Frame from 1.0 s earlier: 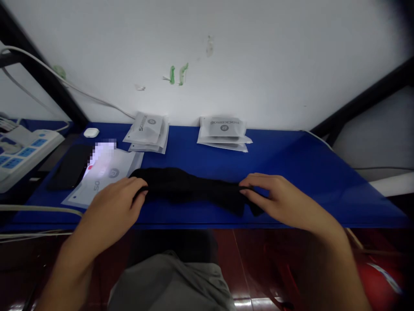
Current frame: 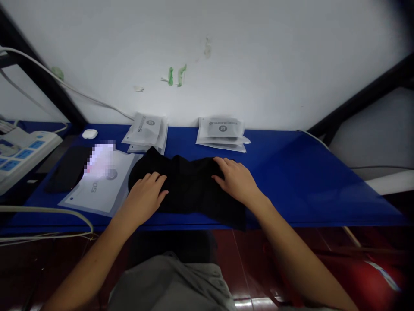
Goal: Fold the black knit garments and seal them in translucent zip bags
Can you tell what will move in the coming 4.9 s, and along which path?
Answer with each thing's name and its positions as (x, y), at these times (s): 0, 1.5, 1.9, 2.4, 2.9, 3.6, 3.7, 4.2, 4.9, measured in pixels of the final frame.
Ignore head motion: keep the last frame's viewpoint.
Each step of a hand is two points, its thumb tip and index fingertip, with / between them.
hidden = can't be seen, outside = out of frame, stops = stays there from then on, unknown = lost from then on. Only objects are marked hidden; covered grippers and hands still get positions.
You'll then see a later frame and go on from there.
black knit garment: (188, 185) (192, 185) (193, 182) (186, 182) (186, 182) (185, 183) (185, 183) (184, 193) (186, 180)
left hand: (165, 188)/(167, 178) (192, 170)/(190, 166) (190, 175)/(182, 158) (182, 188)/(172, 168) unknown
right hand: (216, 174)/(212, 163) (204, 169)/(203, 160) (205, 173)/(206, 159) unknown

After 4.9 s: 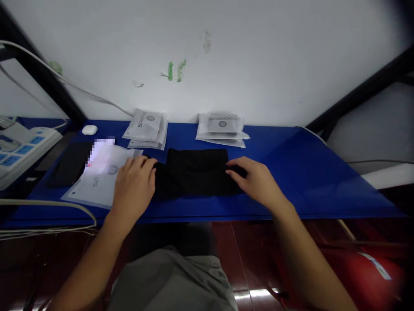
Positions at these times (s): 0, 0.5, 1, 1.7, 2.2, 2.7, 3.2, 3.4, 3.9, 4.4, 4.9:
black knit garment: (186, 175) (182, 174) (182, 174) (193, 181) (186, 176) (199, 174) (200, 174) (194, 175) (188, 172) stops
left hand: (153, 171)/(157, 164) (174, 198)/(174, 179) (160, 192)/(172, 183) (158, 174)/(163, 172) (182, 189)/(175, 170) (196, 174)/(197, 166) (195, 170)/(195, 161) (190, 173)/(186, 165) (179, 175)/(176, 163) (173, 178)/(172, 168) (178, 181)/(177, 170)
right hand: (229, 170)/(225, 167) (215, 195)/(213, 175) (231, 190)/(216, 183) (235, 179)/(230, 179) (211, 182)/(209, 168) (226, 184)/(230, 180) (225, 189)/(226, 182) (226, 182)/(225, 170) (232, 170)/(242, 169) (232, 171)/(236, 175) (232, 173)/(234, 176)

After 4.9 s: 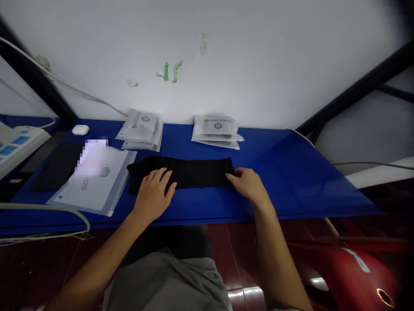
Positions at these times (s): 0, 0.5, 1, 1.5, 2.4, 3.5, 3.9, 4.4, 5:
black knit garment: (183, 173) (184, 173) (185, 175) (180, 176) (181, 174) (171, 177) (176, 174) (178, 174) (186, 169)
left hand: (174, 182)/(173, 171) (172, 184)/(172, 172) (148, 187)/(149, 174) (147, 194)/(148, 180) (142, 200)/(145, 184) (132, 203)/(135, 187) (138, 204)/(142, 189) (140, 204)/(144, 190) (144, 201)/(148, 188)
right hand: (227, 174)/(229, 177) (230, 174)/(233, 173) (221, 174)/(217, 162) (212, 180)/(216, 167) (206, 167)/(208, 166) (157, 187)/(152, 175) (163, 183)/(160, 167) (167, 183)/(170, 169) (180, 168)/(183, 153)

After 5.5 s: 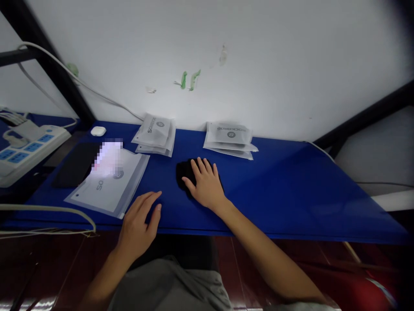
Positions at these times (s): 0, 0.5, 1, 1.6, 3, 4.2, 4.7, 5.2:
black knit garment: (196, 178) (196, 178) (195, 179) (216, 180) (247, 186) (212, 193) (207, 194) (203, 202)
translucent zip bag: (109, 181) (109, 181) (107, 183) (158, 193) (207, 170) (209, 164) stops
left hand: (157, 206)/(162, 193) (146, 182)/(144, 170) (136, 179)/(137, 177) (172, 205)/(177, 205) (200, 161)/(200, 163) (194, 153)/(195, 156) stops

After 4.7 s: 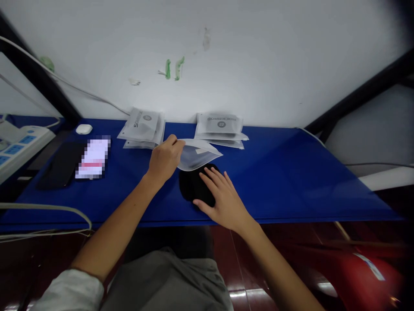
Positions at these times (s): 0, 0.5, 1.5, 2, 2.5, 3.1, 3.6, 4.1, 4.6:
black knit garment: (197, 185) (194, 193) (193, 193) (188, 204) (186, 207) (202, 199) (196, 181) (195, 176) (188, 160)
translucent zip bag: (195, 155) (196, 155) (196, 156) (196, 157) (197, 158) (199, 157) (198, 154) (189, 155) (187, 157)
left hand: (181, 144)/(183, 146) (181, 144)/(184, 148) (182, 150)/(184, 151) (182, 151)/(184, 152) (182, 151)/(184, 152) (187, 160)/(188, 162) (190, 155)/(189, 161) (196, 166)/(196, 171) (185, 171)/(190, 169)
right hand: (195, 201)/(199, 173) (190, 223)/(192, 181) (190, 223)/(192, 184) (199, 223)/(187, 195) (204, 216)/(188, 205) (216, 209)/(201, 201) (207, 191)/(193, 184) (198, 172)/(188, 167) (192, 162)/(183, 155)

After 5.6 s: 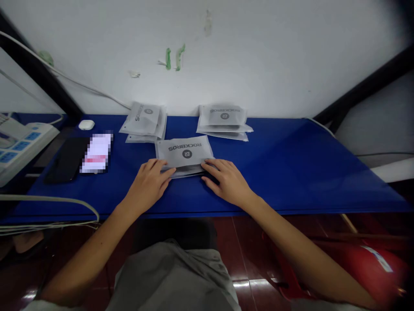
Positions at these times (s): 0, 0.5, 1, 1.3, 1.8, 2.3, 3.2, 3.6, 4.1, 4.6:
black knit garment: (186, 158) (185, 158) (185, 157) (184, 159) (183, 144) (189, 139) (188, 134) hidden hidden hidden
translucent zip bag: (185, 155) (185, 155) (184, 155) (184, 156) (181, 144) (185, 141) (183, 136) (180, 138) (186, 139) (176, 142)
left hand: (168, 176)/(175, 170) (167, 177)/(173, 169) (159, 174)/(167, 169) (159, 169)/(166, 167) (152, 142)/(157, 137) (156, 137)/(159, 131) (152, 134)/(151, 134) (153, 135)/(155, 135) (155, 140)/(160, 142) (151, 140)/(155, 142)
right hand: (204, 176)/(200, 165) (205, 174)/(200, 168) (207, 174)/(204, 166) (214, 170)/(207, 166) (215, 148)/(201, 144) (216, 137)/(204, 139) (209, 131)/(202, 128) (164, 134)/(159, 133) (163, 137)/(163, 142) (174, 137)/(173, 142)

